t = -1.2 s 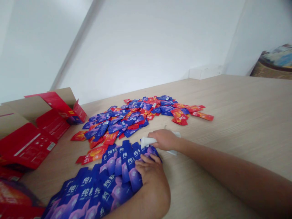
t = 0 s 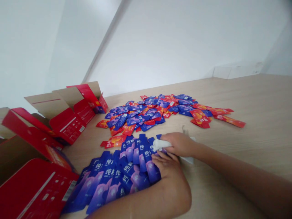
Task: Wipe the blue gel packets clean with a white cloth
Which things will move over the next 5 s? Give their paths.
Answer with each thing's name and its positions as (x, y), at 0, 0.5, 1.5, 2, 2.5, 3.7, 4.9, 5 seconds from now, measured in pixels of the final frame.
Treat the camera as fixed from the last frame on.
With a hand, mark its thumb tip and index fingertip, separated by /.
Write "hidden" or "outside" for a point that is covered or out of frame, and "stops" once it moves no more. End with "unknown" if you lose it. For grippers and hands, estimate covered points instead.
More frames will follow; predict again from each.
white cloth: (162, 144) (162, 144) (161, 143) (163, 141) (163, 141) (163, 136) (162, 143) (164, 139)

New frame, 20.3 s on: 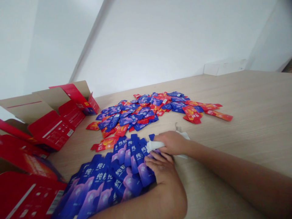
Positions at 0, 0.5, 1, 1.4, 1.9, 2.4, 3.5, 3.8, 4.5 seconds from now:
white cloth: (155, 145) (155, 146) (154, 147) (157, 139) (157, 138) (156, 139) (154, 148) (158, 139) (155, 140)
right hand: (160, 149)/(156, 143) (160, 149)/(155, 143) (159, 150)/(156, 144) (160, 145)/(157, 140) (160, 143)/(157, 138) (160, 145)/(158, 140) (159, 149)/(156, 143) (162, 144)/(160, 139) (159, 146)/(157, 140)

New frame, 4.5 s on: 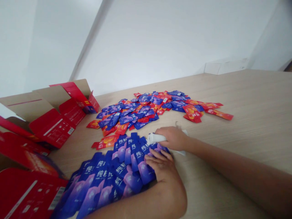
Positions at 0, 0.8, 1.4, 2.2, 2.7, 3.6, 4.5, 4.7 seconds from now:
white cloth: (156, 138) (159, 137) (159, 138) (156, 144) (157, 143) (155, 144) (157, 138) (156, 143)

